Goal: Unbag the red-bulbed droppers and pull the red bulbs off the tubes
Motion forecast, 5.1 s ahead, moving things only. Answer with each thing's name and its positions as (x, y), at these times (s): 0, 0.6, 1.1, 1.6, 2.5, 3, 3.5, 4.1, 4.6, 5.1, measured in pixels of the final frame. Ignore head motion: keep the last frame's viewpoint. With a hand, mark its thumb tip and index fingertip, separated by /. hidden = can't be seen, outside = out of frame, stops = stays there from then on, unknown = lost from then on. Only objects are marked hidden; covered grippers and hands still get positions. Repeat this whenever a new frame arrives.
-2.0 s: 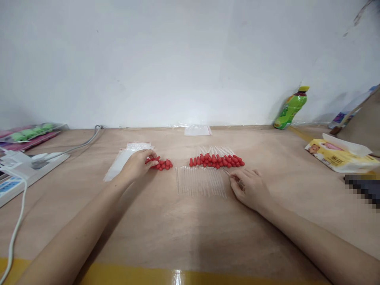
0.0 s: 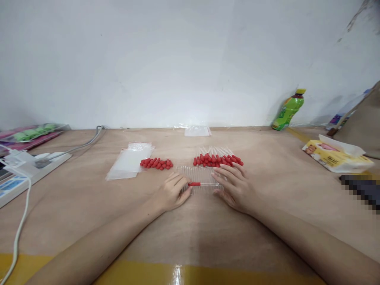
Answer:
red rubber bulb: (193, 184) hidden hidden (190, 189) (153, 155) hidden hidden hidden hidden hidden
clear dropper tube: (211, 184) (205, 193) (206, 197) (220, 188) (225, 180) hidden hidden hidden hidden hidden
red rubber bulb: (195, 162) (195, 162) (195, 162) (195, 162) (195, 162) (195, 162) (196, 160) (183, 155) (193, 187) (201, 193)
clear dropper tube: hidden hidden hidden hidden hidden hidden hidden (189, 145) (210, 186) (207, 193)
left hand: (190, 188)/(192, 186) (201, 195)/(206, 191) (200, 199)/(204, 196) (189, 191)/(194, 189) (156, 156)/(152, 155) (154, 149)/(151, 152) (200, 164)/(193, 161) (184, 158)/(181, 160) (189, 190)/(191, 187) (203, 198)/(208, 187)
right hand: (217, 189)/(212, 177) (208, 197)/(204, 189) (211, 199)/(207, 199) (225, 192)/(219, 189) (227, 182)/(225, 178) (225, 181)/(225, 178) (228, 178)/(227, 176) (231, 176)/(228, 173) (217, 194)/(211, 177) (213, 194)/(205, 190)

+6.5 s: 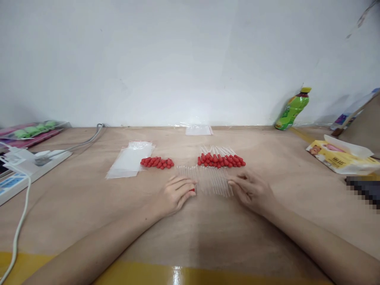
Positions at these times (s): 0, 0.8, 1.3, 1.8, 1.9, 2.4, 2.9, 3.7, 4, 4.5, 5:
red rubber bulb: (194, 190) (159, 155) (152, 157) hidden hidden hidden hidden hidden hidden hidden hidden
red rubber bulb: hidden hidden hidden (202, 157) (203, 157) (196, 166) (200, 190) hidden hidden (160, 154) (144, 157)
clear dropper tube: hidden hidden hidden hidden hidden (212, 160) (214, 192) (208, 195) (208, 196) (238, 172) (239, 175)
left hand: (194, 192)/(197, 190) (163, 156)/(163, 151) (159, 150)/(160, 152) (206, 159)/(200, 158) (211, 157)/(204, 157) (194, 168)/(192, 169) (195, 192)/(198, 186) (203, 199)/(207, 194) (202, 199)/(205, 195) (161, 155)/(165, 153) (153, 155)/(148, 155)
right hand: (233, 184)/(228, 181) (234, 181)/(228, 174) (231, 178)/(229, 174) (231, 175)/(229, 172) (231, 176)/(229, 173) (230, 178)/(233, 159) (220, 194)/(214, 189) (212, 197)/(208, 198) (215, 198)/(210, 197) (239, 174)/(236, 171) (243, 178)/(237, 174)

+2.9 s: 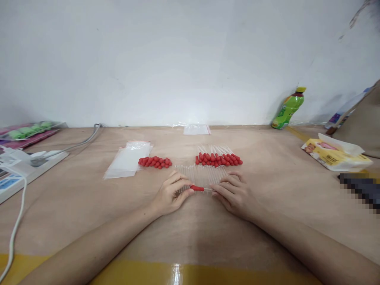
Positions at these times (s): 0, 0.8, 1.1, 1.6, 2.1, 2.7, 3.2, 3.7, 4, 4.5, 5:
red rubber bulb: (197, 188) hidden hidden (158, 153) (141, 157) hidden hidden hidden hidden hidden hidden
clear dropper tube: (211, 191) (205, 193) (206, 194) (235, 171) (236, 174) (232, 178) hidden hidden hidden hidden hidden
red rubber bulb: hidden hidden hidden hidden hidden hidden hidden hidden (193, 172) (195, 188) (193, 188)
clear dropper tube: hidden hidden hidden hidden hidden hidden hidden hidden (207, 162) (208, 188) (205, 193)
left hand: (192, 190)/(196, 184) (200, 197)/(204, 192) (200, 197)/(202, 194) (159, 155)/(163, 153) (151, 155)/(146, 155) (170, 155)/(168, 157) (210, 152)/(202, 157) (202, 150)/(199, 156) (192, 173)/(187, 174) (195, 191)/(193, 188) (201, 195)/(203, 192)
right hand: (217, 192)/(211, 187) (209, 196)/(206, 197) (212, 196)/(207, 195) (236, 173)/(233, 170) (240, 176)/(234, 172) (234, 178)/(228, 176) (234, 175)/(228, 172) (235, 174)/(230, 173) (229, 179)/(229, 161) (213, 189)/(208, 186) (210, 194)/(204, 190)

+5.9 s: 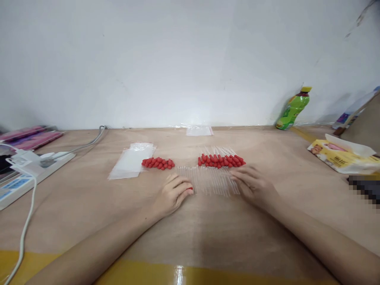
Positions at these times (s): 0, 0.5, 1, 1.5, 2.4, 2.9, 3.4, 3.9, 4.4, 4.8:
red rubber bulb: (190, 189) (163, 156) hidden hidden hidden hidden hidden hidden hidden hidden
red rubber bulb: (199, 162) (199, 162) (199, 162) (199, 162) (187, 181) (193, 192) (194, 195) (195, 198) (197, 202) (167, 161)
clear dropper tube: hidden hidden hidden hidden (206, 176) (207, 192) (205, 196) (206, 199) (208, 203) (218, 179)
left hand: (191, 189)/(194, 188) (164, 156)/(163, 152) (171, 165)/(168, 162) (199, 165)/(193, 163) (184, 184)/(183, 185) (195, 196)/(198, 185) (201, 200)/(203, 194) (199, 200)/(202, 198) (197, 203)/(201, 200) (166, 163)/(171, 160)
right hand: (236, 180)/(229, 175) (244, 177)/(239, 172) (235, 179)/(231, 176) (236, 175)/(233, 172) (227, 185)/(224, 167) (212, 192)/(206, 190) (209, 197)/(203, 194) (210, 202)/(206, 200) (217, 205)/(210, 203) (223, 183)/(218, 178)

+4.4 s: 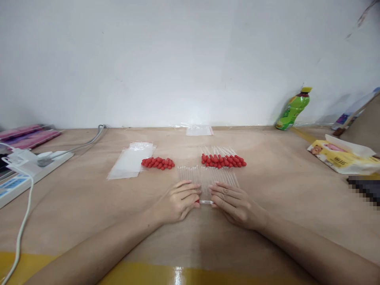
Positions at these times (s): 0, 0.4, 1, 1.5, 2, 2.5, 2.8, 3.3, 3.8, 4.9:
red rubber bulb: (198, 202) (168, 160) (142, 154) (143, 158) stops
clear dropper tube: (208, 203) (218, 178) (205, 176) hidden hidden hidden hidden hidden hidden hidden
red rubber bulb: hidden hidden hidden hidden hidden (202, 156) (197, 158) (200, 185) hidden (184, 185)
clear dropper tube: hidden hidden hidden hidden hidden hidden (201, 148) (215, 184) (209, 189) (225, 182)
left hand: (198, 204)/(202, 200) (167, 163)/(171, 160) (147, 154)/(144, 153) (141, 149)/(143, 156) (187, 158)/(185, 159) (206, 155)/(201, 161) (198, 159)/(194, 163) (198, 187)/(195, 185) (205, 193)/(209, 188) (185, 187)/(189, 185)
right hand: (218, 205)/(211, 203) (224, 183)/(219, 178) (206, 175)/(206, 179) (196, 182)/(206, 181) (222, 184)/(222, 184) (222, 184)/(221, 185) (226, 181)/(221, 175) (216, 186)/(212, 178) (213, 191)/(208, 188) (229, 189)/(222, 184)

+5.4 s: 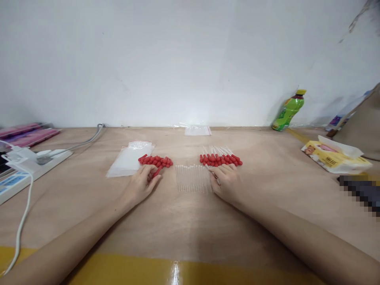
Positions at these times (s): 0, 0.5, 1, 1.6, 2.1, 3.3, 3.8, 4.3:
red rubber bulb: (157, 172) (164, 171) stops
red rubber bulb: hidden hidden hidden (201, 156) (189, 182) (199, 192) (183, 187) (157, 169)
clear dropper tube: hidden hidden hidden hidden (205, 182) (204, 193) (215, 184) (222, 174)
left hand: (160, 176)/(159, 172) (170, 174)/(165, 171) (197, 162)/(195, 162) (203, 155)/(201, 163) (185, 183)/(184, 182) (197, 194)/(202, 193) (184, 186)/(187, 184) (160, 172)/(158, 170)
right hand: (213, 173)/(210, 173) (200, 183)/(206, 178) (208, 189)/(211, 180) (213, 184)/(214, 182) (210, 191)/(206, 174) (210, 194)/(204, 193) (219, 189)/(213, 187) (223, 175)/(219, 174)

